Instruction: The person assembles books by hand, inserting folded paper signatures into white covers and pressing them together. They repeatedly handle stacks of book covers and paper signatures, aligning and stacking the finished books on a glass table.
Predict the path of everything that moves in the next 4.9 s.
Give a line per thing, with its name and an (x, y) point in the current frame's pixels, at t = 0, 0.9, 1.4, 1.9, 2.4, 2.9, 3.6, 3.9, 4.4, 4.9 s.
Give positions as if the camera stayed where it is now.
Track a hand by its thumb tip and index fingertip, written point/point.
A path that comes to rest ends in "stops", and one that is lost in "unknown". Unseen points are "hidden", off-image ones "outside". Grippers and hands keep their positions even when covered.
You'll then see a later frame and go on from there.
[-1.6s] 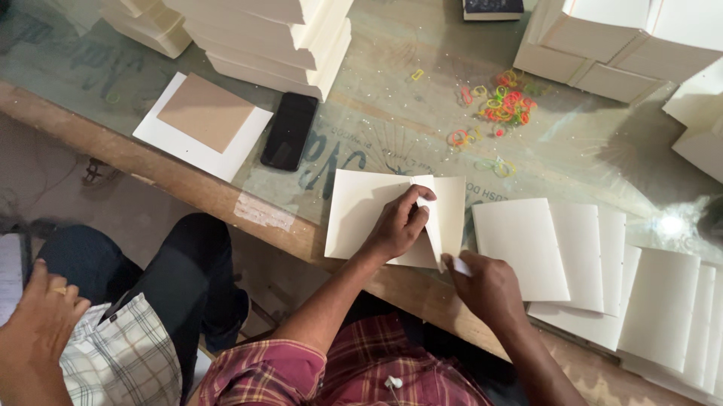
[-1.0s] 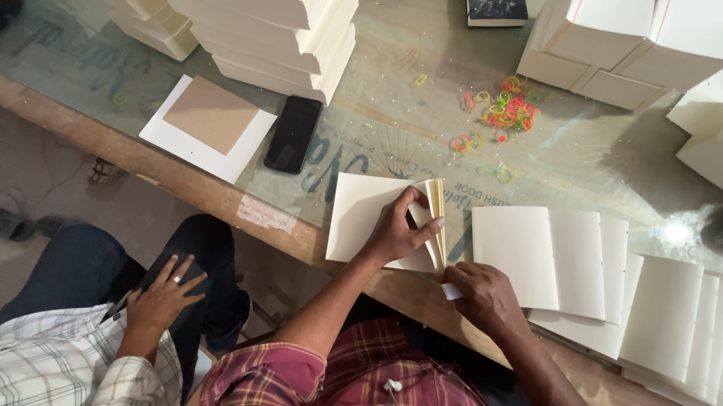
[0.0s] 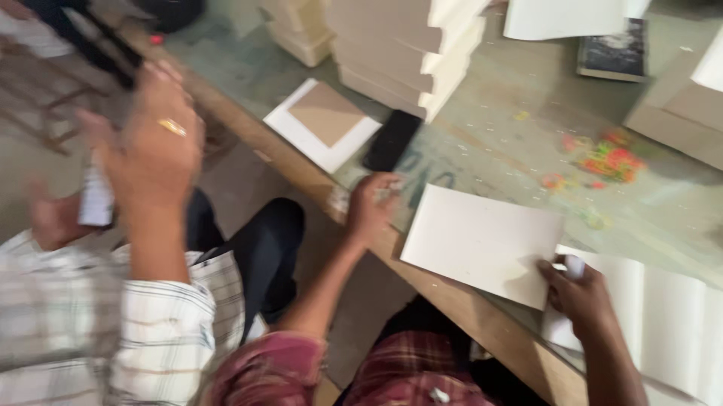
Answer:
unfolded white paper sheets: (482, 245) (487, 235) (477, 228) (505, 171) (468, 127) (477, 136) stops
small white folding tool: (573, 268) (558, 285) (551, 258) (579, 209) (529, 183) (486, 160) stops
stack of folded paper signatures: (655, 327) (655, 327) (655, 327) (655, 327) (655, 327) (720, 380) (716, 375) (710, 365) (676, 345) (638, 313)
left hand: (398, 196)/(398, 179) (424, 229)/(430, 220) (422, 214)/(418, 193) (414, 209)/(404, 192) (418, 278)/(419, 265) (578, 306)/(570, 265) (658, 330)/(636, 286) (641, 325)/(637, 287) (631, 328)/(618, 285) (591, 314)/(592, 261)
right hand: (538, 261)/(539, 263) (532, 279)/(536, 270) (523, 259)/(525, 262) (551, 207)/(553, 213) (513, 150)/(548, 130) (665, 396)/outside outside outside (657, 329)/outside (646, 360)/outside

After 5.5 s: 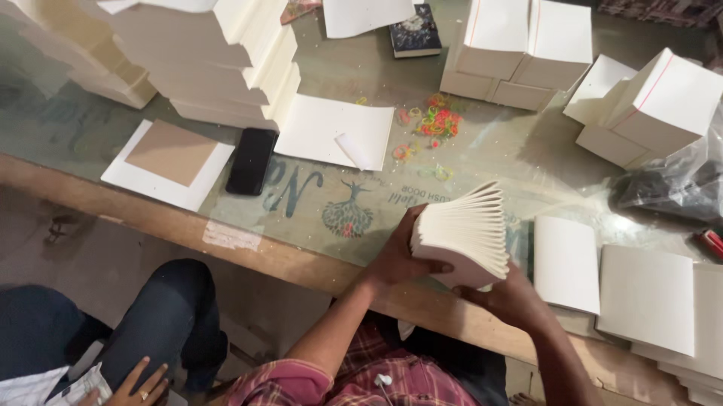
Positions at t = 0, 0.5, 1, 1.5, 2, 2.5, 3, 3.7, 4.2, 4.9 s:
stack of folded paper signatures: (463, 235) (458, 230) (480, 248) (476, 247) (486, 252) (482, 256) (488, 255) stops
left hand: (451, 271)/(437, 204) (449, 273)/(438, 207) (459, 265)/(464, 238) (445, 241)/(440, 225) (464, 250)/(439, 214) (479, 244)/(452, 231) (470, 240)/(454, 216) (480, 236)/(468, 207) (454, 232)/(449, 225) (500, 252)/(469, 230)
right hand: (457, 293)/(464, 244) (432, 276)/(448, 187) (471, 300)/(549, 214) (449, 250)/(509, 195) (474, 282)/(539, 217) (464, 283)/(530, 220) (477, 282)/(540, 223) (473, 282)/(536, 219) (476, 280)/(538, 221) (480, 285)/(542, 219)

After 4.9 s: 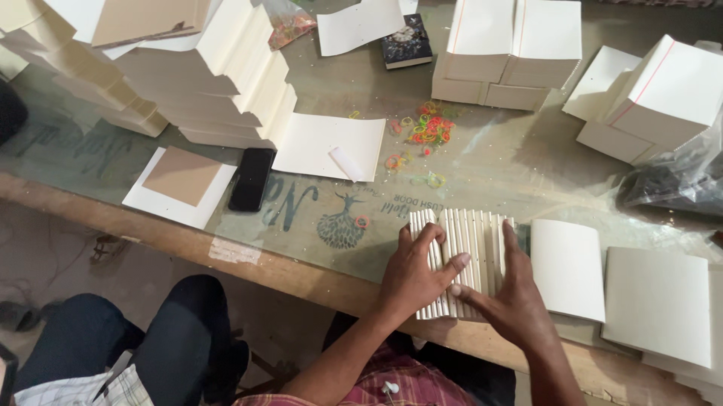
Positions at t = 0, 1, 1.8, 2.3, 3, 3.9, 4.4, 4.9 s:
folded white paper signature: (567, 268) (567, 268) (566, 276) (645, 317) (509, 288) (500, 263) hidden hidden
folded white paper signature: hidden hidden hidden hidden (640, 322) (640, 322) (605, 312) (598, 313)
left hand: (467, 259)/(439, 238) (484, 271)/(455, 237) (479, 277)/(464, 233) (472, 275)/(459, 232) (478, 277)/(464, 231) (495, 280)/(466, 235) (483, 278)/(464, 236) (459, 257)/(440, 203)
right hand: (452, 292)/(515, 223) (462, 304)/(502, 241) (511, 274)/(562, 236) (676, 322)/outside (536, 295)/(595, 261) (505, 280)/(497, 278) (606, 332)/(642, 294) (460, 276)/(486, 238)

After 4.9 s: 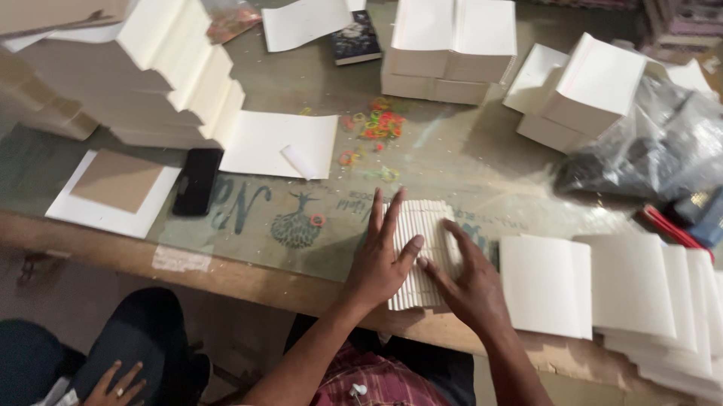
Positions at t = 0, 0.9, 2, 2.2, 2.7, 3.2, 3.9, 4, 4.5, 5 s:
folded white paper signature: (542, 284) (542, 284) (542, 284) (542, 284) (542, 284) (542, 284) (542, 284) (542, 284) (545, 278) (587, 269)
left hand: (421, 242)/(399, 190) (404, 239)/(382, 233) (436, 247)/(409, 226) (429, 251)/(410, 214) (435, 253)/(410, 225) (441, 257)/(420, 219) (454, 252)/(426, 215) (455, 257)/(422, 215) (447, 256)/(425, 217) (447, 256)/(425, 217)
right hand: (422, 261)/(444, 222) (426, 258)/(468, 213) (431, 276)/(477, 210) (438, 282)/(483, 217) (438, 279)/(459, 230) (467, 272)/(478, 255) (456, 264)/(452, 250) (455, 265)/(446, 258) (539, 287)/(593, 284) (570, 276)/(648, 247)

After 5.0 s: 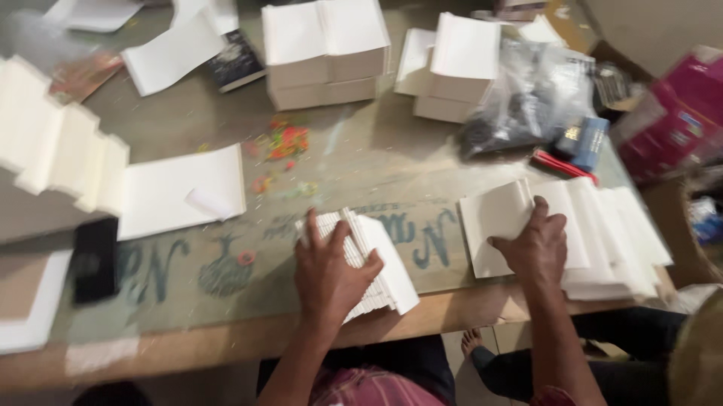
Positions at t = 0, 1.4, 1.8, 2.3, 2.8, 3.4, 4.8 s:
stack of folded paper signatures: (359, 263) (347, 261) (357, 248) (358, 242) (333, 249) hidden (354, 225)
folded white paper signature: (500, 229) (483, 220) stops
left hand: (375, 257)/(345, 225) (344, 239)/(318, 211) (348, 280)/(334, 250) (355, 283)/(328, 228) (322, 304)/(276, 253) (250, 358)/(185, 333) (328, 268)/(308, 207)
right hand: (489, 239)/(539, 197) (366, 269)/(382, 232) (326, 283)/(362, 211) (392, 277)/(385, 218) (317, 284)/(308, 269) (181, 316)/(161, 299) (373, 248)/(369, 227)

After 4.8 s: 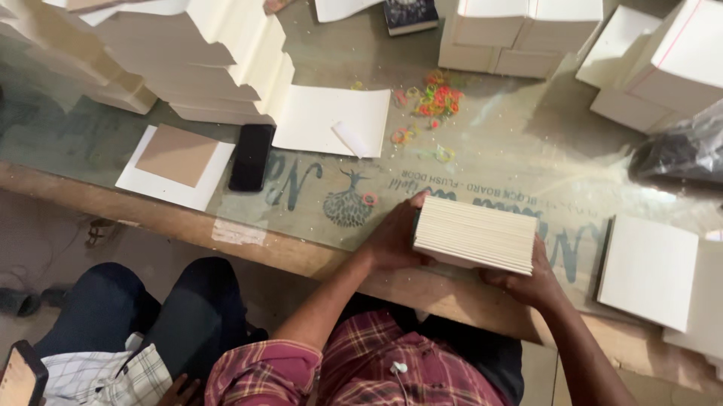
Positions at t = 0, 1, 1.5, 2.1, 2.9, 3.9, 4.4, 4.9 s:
stack of folded paper signatures: (474, 235) (469, 256) (477, 256) (474, 260) (484, 255) (451, 228) (475, 216) (418, 228)
left hand: (432, 264)/(436, 201) (426, 272)/(432, 235) (434, 271)/(426, 232) (423, 292)/(441, 213) (467, 277)/(457, 215) (455, 237)/(448, 218) (465, 227)/(464, 210) (420, 238)/(408, 218)
right hand: (485, 264)/(489, 243) (472, 283)/(484, 256) (474, 277)/(481, 259) (485, 292)/(497, 257) (507, 288)/(513, 234) (477, 208)/(498, 150) (418, 240)/(426, 193) (495, 145)/(515, 76)

